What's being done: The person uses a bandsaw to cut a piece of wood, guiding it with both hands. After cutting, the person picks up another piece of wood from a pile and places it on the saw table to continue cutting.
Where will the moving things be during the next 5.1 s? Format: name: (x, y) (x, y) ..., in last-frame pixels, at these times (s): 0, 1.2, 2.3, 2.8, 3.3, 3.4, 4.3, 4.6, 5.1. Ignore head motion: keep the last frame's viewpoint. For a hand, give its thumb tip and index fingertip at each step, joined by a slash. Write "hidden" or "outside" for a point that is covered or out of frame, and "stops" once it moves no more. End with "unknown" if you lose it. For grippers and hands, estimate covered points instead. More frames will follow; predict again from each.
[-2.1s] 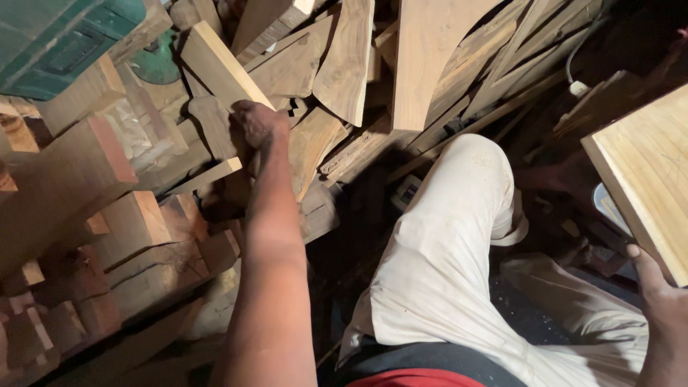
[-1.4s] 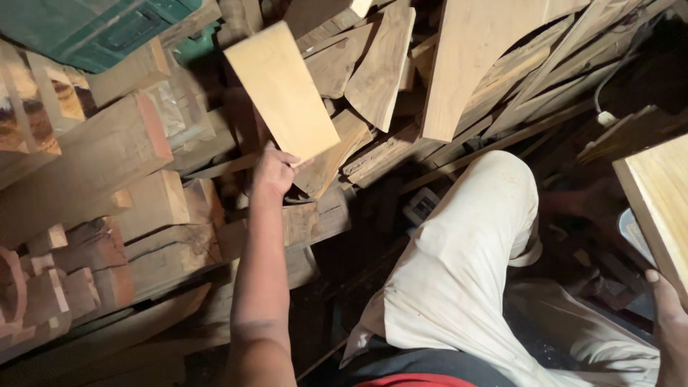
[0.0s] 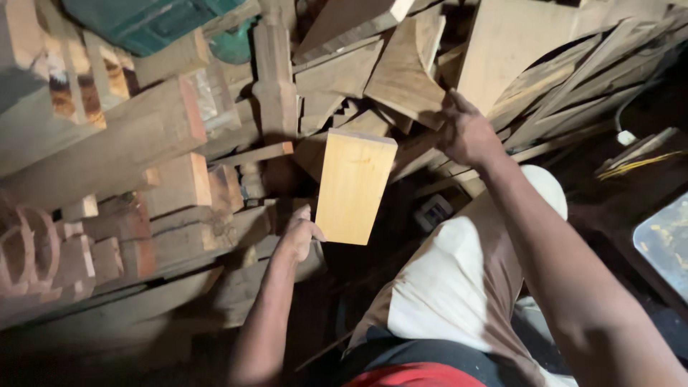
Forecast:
rectangular yellow wood block: (354, 188) outside outside outside outside outside outside outside outside
curved wood offcut: (406, 73) (513, 111) stops
left hand: (319, 232)/(324, 206) outside outside outside outside outside outside outside outside
right hand: (438, 144)/(436, 112) outside outside outside outside outside outside outside outside

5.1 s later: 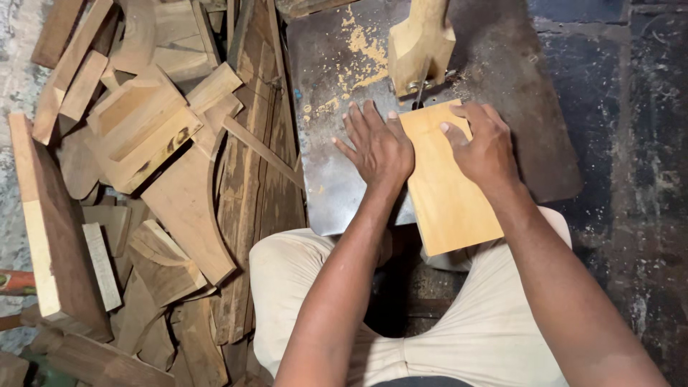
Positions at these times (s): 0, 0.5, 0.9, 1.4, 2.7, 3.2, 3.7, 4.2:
rectangular yellow wood block: (448, 177) (451, 168) (451, 166) (451, 164) (448, 163) (446, 164) (442, 164) (440, 167)
left hand: (393, 116)/(365, 101) (392, 111)/(365, 101) (391, 109)/(363, 101) (389, 106)/(361, 100) (388, 106)/(363, 97) (387, 107)/(363, 97) (399, 117)/(380, 107) (418, 147)/(399, 118)
right hand: (444, 125)/(455, 108) (444, 120)/(454, 102) (446, 116)/(457, 98) (445, 110)/(449, 81) (443, 110)/(450, 82) (444, 112)/(452, 84) (444, 109)/(445, 85) (440, 107)/(443, 91)

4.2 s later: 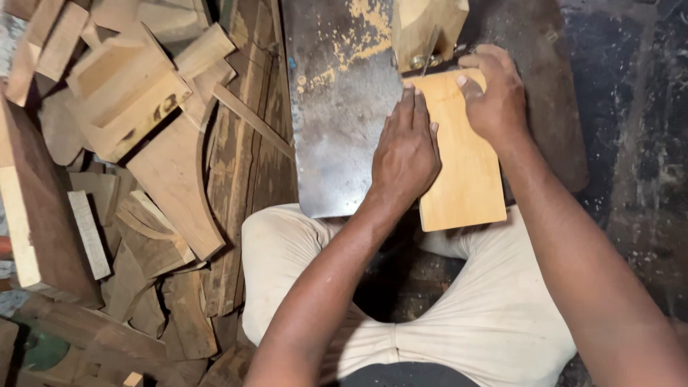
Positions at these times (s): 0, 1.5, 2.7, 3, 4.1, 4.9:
rectangular yellow wood block: (456, 149) (449, 154) (447, 155) (445, 153) (441, 154) (434, 156)
left hand: (435, 127)/(416, 94) (429, 125)/(414, 100) (428, 121)/(415, 94) (427, 120)/(414, 92) (423, 121)/(413, 93) (467, 207)/(423, 126)
right hand: (462, 83)/(467, 65) (464, 84)/(467, 73) (466, 85)/(472, 74) (466, 85)/(473, 74) (471, 84)/(478, 78) (475, 83)/(478, 69)

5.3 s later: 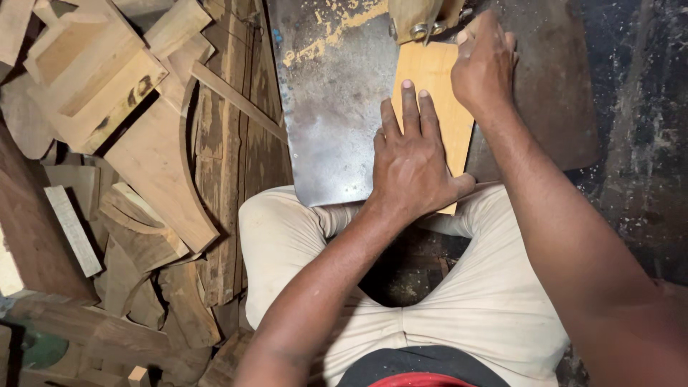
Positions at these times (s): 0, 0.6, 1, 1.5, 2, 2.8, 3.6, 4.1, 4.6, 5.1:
rectangular yellow wood block: (428, 126) (422, 128) (426, 131) (423, 130) (420, 131) (418, 128) (418, 128) (416, 127) stops
left hand: (460, 178)/(418, 95) (462, 158)/(415, 85) (463, 160)/(415, 90) (438, 231)/(408, 175) (439, 191)/(413, 159) (430, 194)/(408, 156) (432, 194)/(409, 155) (428, 196)/(406, 156) (427, 195)/(406, 154) (422, 193)/(403, 149)
right hand: (467, 44)/(474, 30) (465, 44)/(472, 36) (421, 87)/(427, 87) (394, 118)/(383, 98) (388, 148)/(367, 120) (382, 143)/(367, 116) (382, 141)/(368, 114) (382, 139)/(368, 114) (384, 136)/(371, 109) (393, 136)/(377, 111)

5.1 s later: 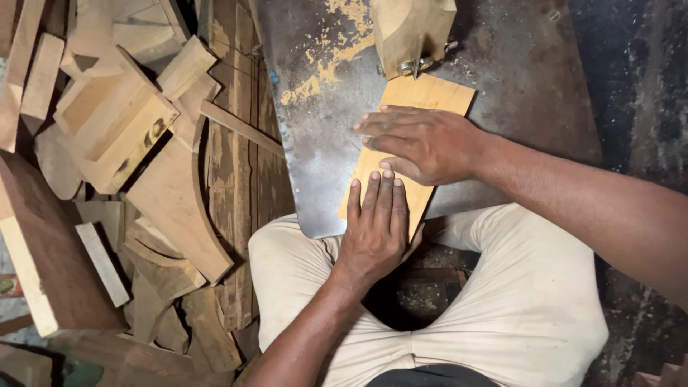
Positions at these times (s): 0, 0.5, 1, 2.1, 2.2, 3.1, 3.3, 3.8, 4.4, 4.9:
left hand: (418, 222)/(395, 182) (418, 222)/(395, 180) (417, 223)/(394, 180) (420, 224)/(392, 181) (420, 223)/(392, 180) (413, 220)/(390, 174) (414, 224)/(389, 176) (413, 225)/(388, 174) (411, 226)/(386, 172) (408, 232)/(384, 170)
right hand: (385, 168)/(367, 144) (382, 164)/(368, 139) (379, 165)/(367, 136) (378, 163)/(366, 135) (378, 163)/(366, 134) (378, 155)/(365, 126) (376, 153)/(366, 126) (372, 153)/(367, 127) (372, 150)/(364, 124) (372, 149)/(365, 121)

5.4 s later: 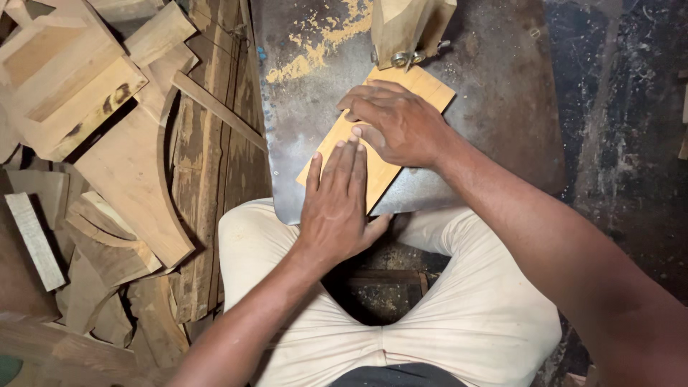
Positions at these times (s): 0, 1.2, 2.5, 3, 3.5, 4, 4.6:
left hand: (389, 216)/(356, 148) (376, 194)/(354, 133) (375, 192)/(354, 129) (372, 191)/(353, 128) (372, 191)/(354, 126) stops
right hand: (352, 131)/(345, 109) (361, 128)/(349, 107) (363, 123)/(355, 106) (363, 122)/(348, 101) (366, 121)/(348, 100) stops

